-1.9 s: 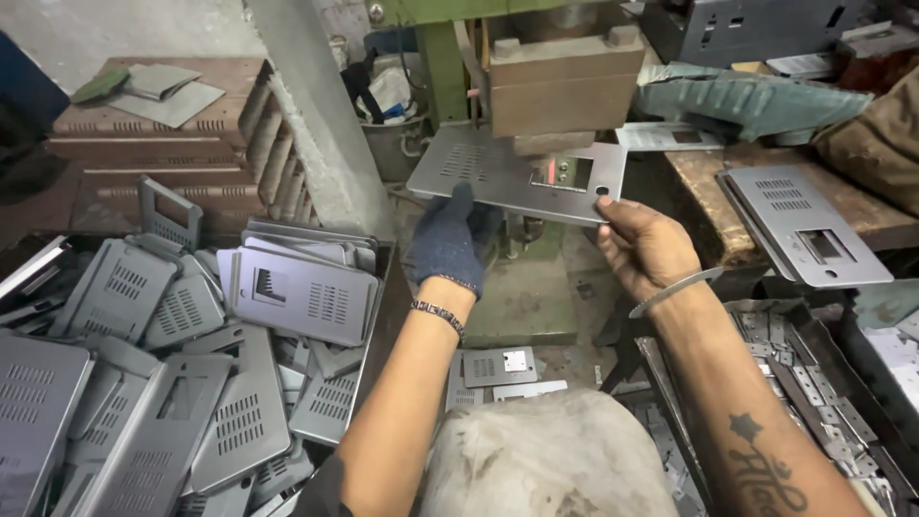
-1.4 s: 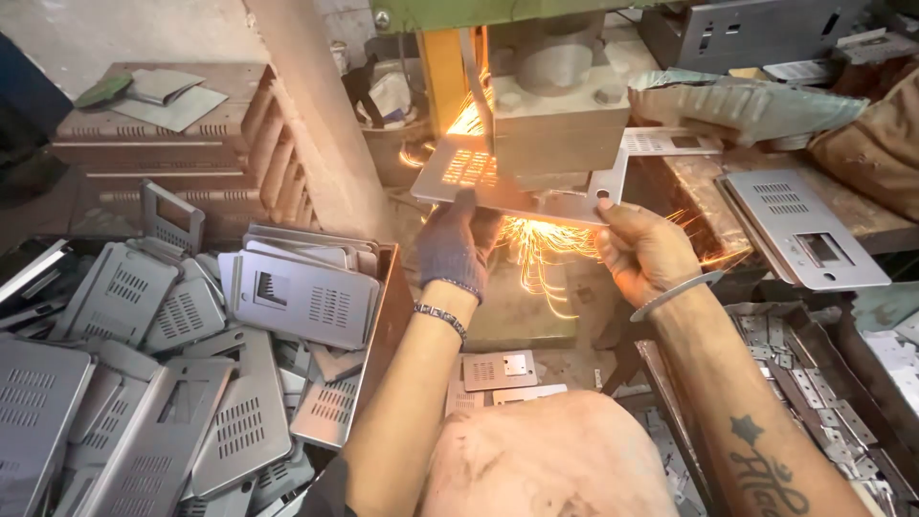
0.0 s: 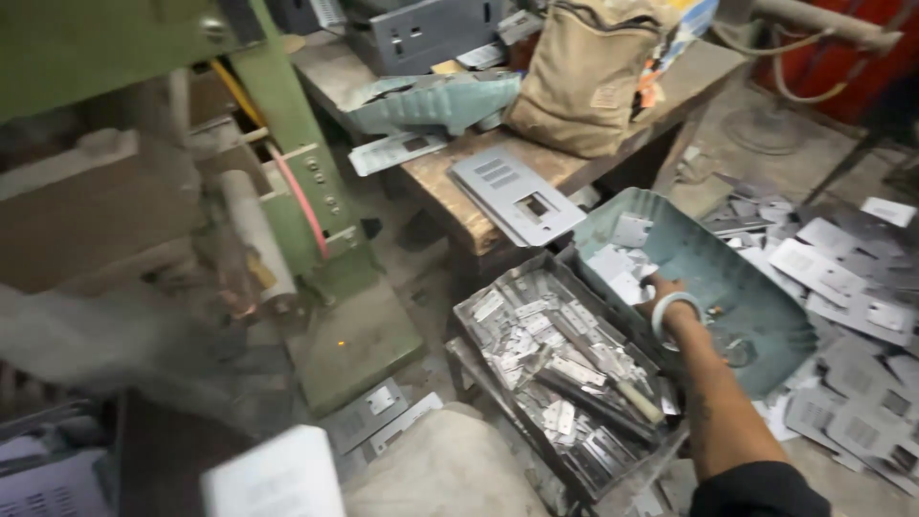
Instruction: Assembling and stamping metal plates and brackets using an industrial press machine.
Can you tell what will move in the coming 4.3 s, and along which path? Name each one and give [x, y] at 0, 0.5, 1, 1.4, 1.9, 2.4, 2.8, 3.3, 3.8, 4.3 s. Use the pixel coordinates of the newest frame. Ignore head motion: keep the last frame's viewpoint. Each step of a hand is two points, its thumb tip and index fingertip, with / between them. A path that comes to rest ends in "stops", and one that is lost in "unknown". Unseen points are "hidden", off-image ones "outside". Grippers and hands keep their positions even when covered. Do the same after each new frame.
grey vented metal plate: hidden hidden [390, 501] [372, 370] [357, 373] [375, 392] [365, 386] stops
small square metal flap: hidden [631, 273] [626, 234] [537, 298] [385, 409] [387, 431] [376, 431] [374, 425] [373, 429] [369, 433]
right hand: [633, 309]/[641, 282] [642, 290]/[643, 278] [638, 255]/[647, 232] [437, 386]/[428, 355] [404, 406]/[410, 373] [409, 400]/[414, 373] [401, 396]/[404, 382] [399, 388]/[401, 380] [397, 397]/[410, 381] [395, 400]/[405, 382]

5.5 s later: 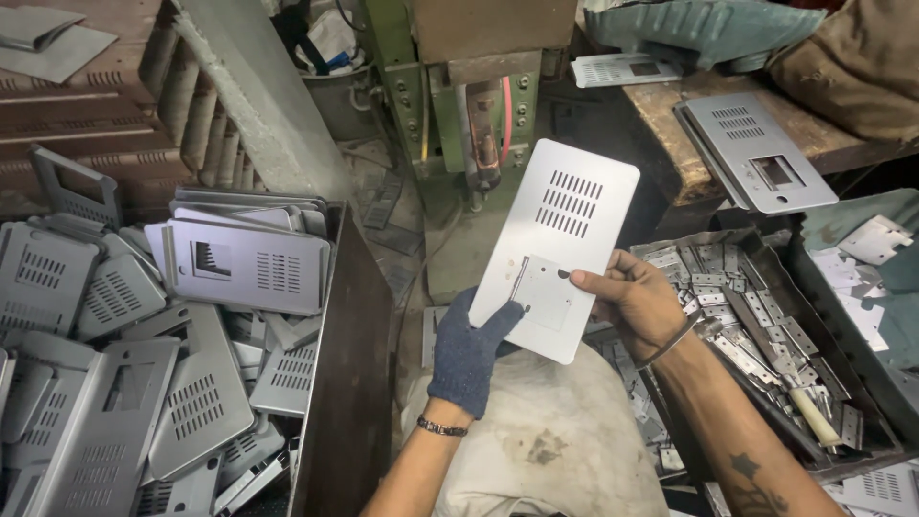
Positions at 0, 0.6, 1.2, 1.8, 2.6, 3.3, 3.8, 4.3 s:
grey vented metal plate: [554, 250] [569, 223] [491, 113] [501, 145] [499, 113] [494, 129] stops
small square metal flap: [546, 296] [561, 266] [496, 136] [509, 147] [500, 132] [496, 135] [504, 127] [504, 131]
left hand: [515, 309]/[506, 291] [524, 281]/[515, 260] [465, 156]/[457, 150] [471, 163]/[470, 167] [435, 161]/[436, 153] [431, 160]/[433, 149] [437, 145]/[442, 140] [438, 146]/[441, 142]
right hand: [578, 276]/[584, 265] [601, 248]/[597, 229] [527, 110]/[519, 107] [541, 118]/[531, 113] [533, 101]/[536, 106] [532, 99]/[534, 101] [543, 94]/[540, 95] [544, 95]/[536, 92]

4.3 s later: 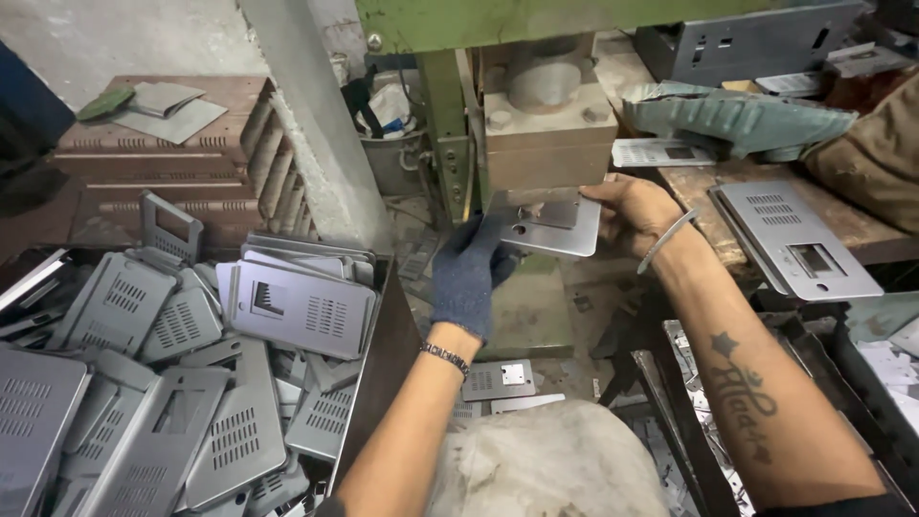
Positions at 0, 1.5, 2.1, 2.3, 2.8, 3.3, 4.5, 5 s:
grey vented metal plate: [549, 211] [571, 196] [635, 217] [661, 291] hidden hidden hidden hidden
small square metal flap: [551, 213] [571, 208] [612, 274] [622, 329] hidden hidden hidden hidden
grey vented metal plate: [161, 445] [161, 445] [161, 445] [161, 445] [177, 428] [193, 412] [247, 383] [525, 389]
small metal hinge: hidden hidden hidden hidden hidden hidden [732, 364] [538, 332]
left hand: [493, 222]/[495, 218] [507, 224]/[516, 227] [530, 284]/[535, 261] [535, 316]/[545, 298] [293, 360]/[288, 339] [164, 397]/[160, 384] [193, 364]/[221, 360] [501, 313]/[515, 321]
right hand: [588, 184]/[581, 180] [601, 180]/[598, 182] [663, 248]/[655, 221] [684, 320]/[673, 299] outside [753, 470]/[768, 457] [737, 366]/[741, 366] [562, 341]/[557, 321]

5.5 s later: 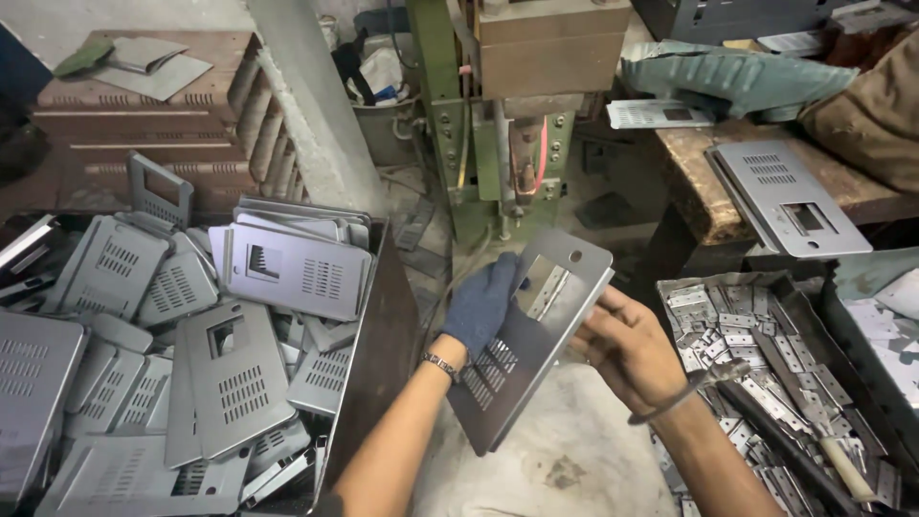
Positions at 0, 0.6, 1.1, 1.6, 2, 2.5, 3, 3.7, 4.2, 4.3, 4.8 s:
grey vented metal plate: [528, 339] [562, 269] [535, 252] [526, 247] [527, 241] [522, 241] [505, 215] [477, 136] [479, 136] [482, 136] [494, 130]
small metal hinge: [547, 293] [596, 268] [569, 274] [565, 270] [565, 264] [561, 265] [553, 239] [528, 144] [534, 145] [536, 145] [543, 145]
left hand: [505, 261]/[516, 272] [583, 358]/[587, 358] [518, 296]/[519, 275] [514, 287]/[517, 264] [513, 286]/[514, 258] [512, 290]/[513, 268] [503, 262]/[506, 244] [486, 163]/[483, 157] [478, 165]/[467, 157] [441, 165]/[438, 159] [443, 167]/[438, 152]
right hand: [584, 308]/[561, 283] [616, 292]/[606, 273] [597, 282]/[573, 275] [618, 290]/[609, 283] [619, 285]/[608, 276] [618, 280]/[606, 274] [613, 252]/[598, 249] [579, 147]/[576, 159] [584, 141]/[577, 153] [588, 146]/[579, 154] [597, 151]/[595, 160]

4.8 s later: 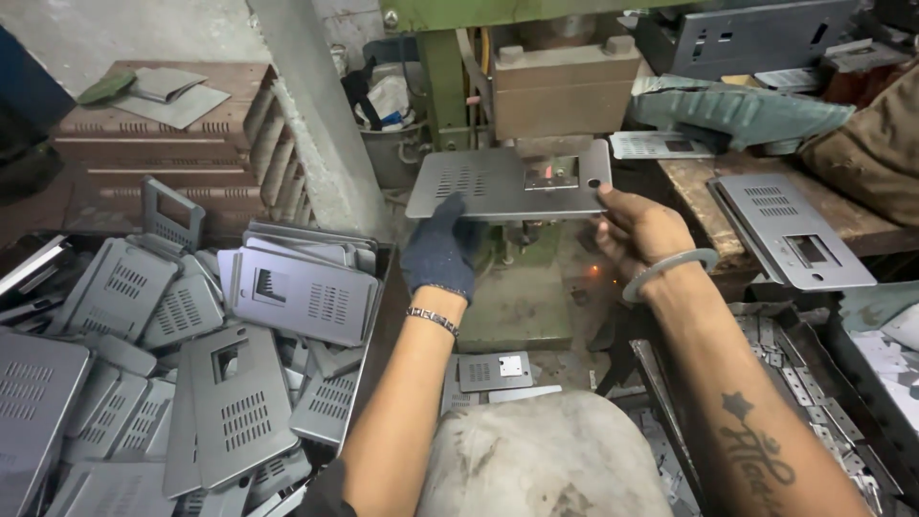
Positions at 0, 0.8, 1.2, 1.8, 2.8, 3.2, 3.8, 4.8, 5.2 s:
grey vented metal plate: [510, 182] [507, 185] [482, 180] [481, 184] hidden hidden hidden [625, 291] [618, 289]
small metal hinge: [551, 182] [534, 181] [524, 180] hidden hidden hidden hidden [589, 323] [581, 322]
small square metal flap: hidden hidden hidden hidden [878, 358] [867, 356] [857, 270] [619, 338] [610, 335]
left hand: [453, 202]/[448, 187] [461, 201]/[455, 191] [436, 200]/[428, 189] [434, 195]/[430, 185] unknown
right hand: [605, 189]/[603, 198] [613, 197]/[605, 198] [582, 192]/[579, 194] [590, 196]/[582, 205] [862, 375]/[912, 375] [855, 377]/[905, 369] [897, 284]/[896, 282] [658, 314]/[680, 291] [648, 311]/[652, 298]

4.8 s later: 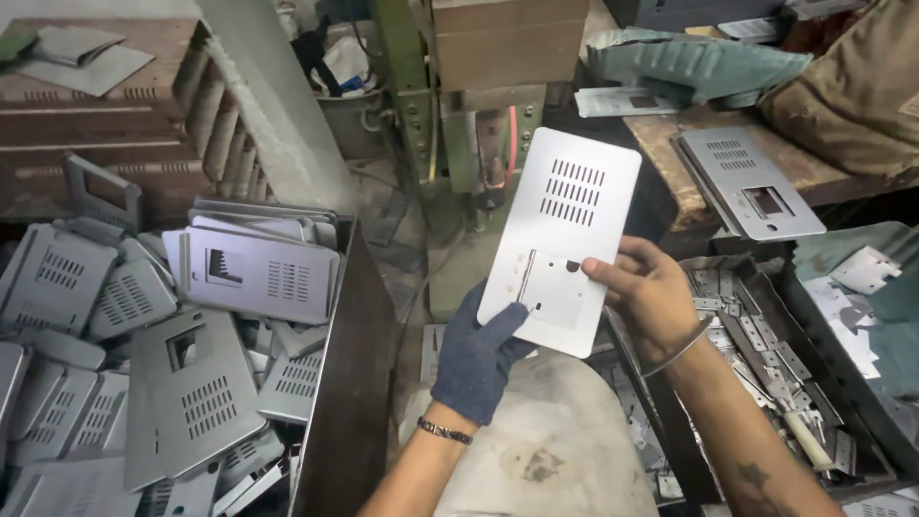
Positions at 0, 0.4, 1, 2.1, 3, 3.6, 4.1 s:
grey vented metal plate: [560, 241] [554, 239] [553, 240] [566, 173] [502, 164] [500, 137] [500, 150]
small metal hinge: [526, 276] [518, 275] [515, 275] [528, 197] [496, 171] [477, 156] [475, 161]
small square metal flap: [556, 289] [548, 286] [546, 287] [564, 212] [514, 169] [507, 157] [508, 157]
left hand: [517, 308]/[515, 278] [511, 305]/[505, 276] [508, 306]/[506, 276] [519, 230]/[514, 209] [475, 187]/[475, 180] [453, 191]/[453, 180] [451, 182]/[449, 173]
right hand: [592, 262]/[615, 238] [584, 260]/[590, 248] [582, 263]/[589, 248] [605, 186]/[611, 176] [536, 135]/[537, 134] [535, 126]/[546, 124] [541, 128]/[545, 129]

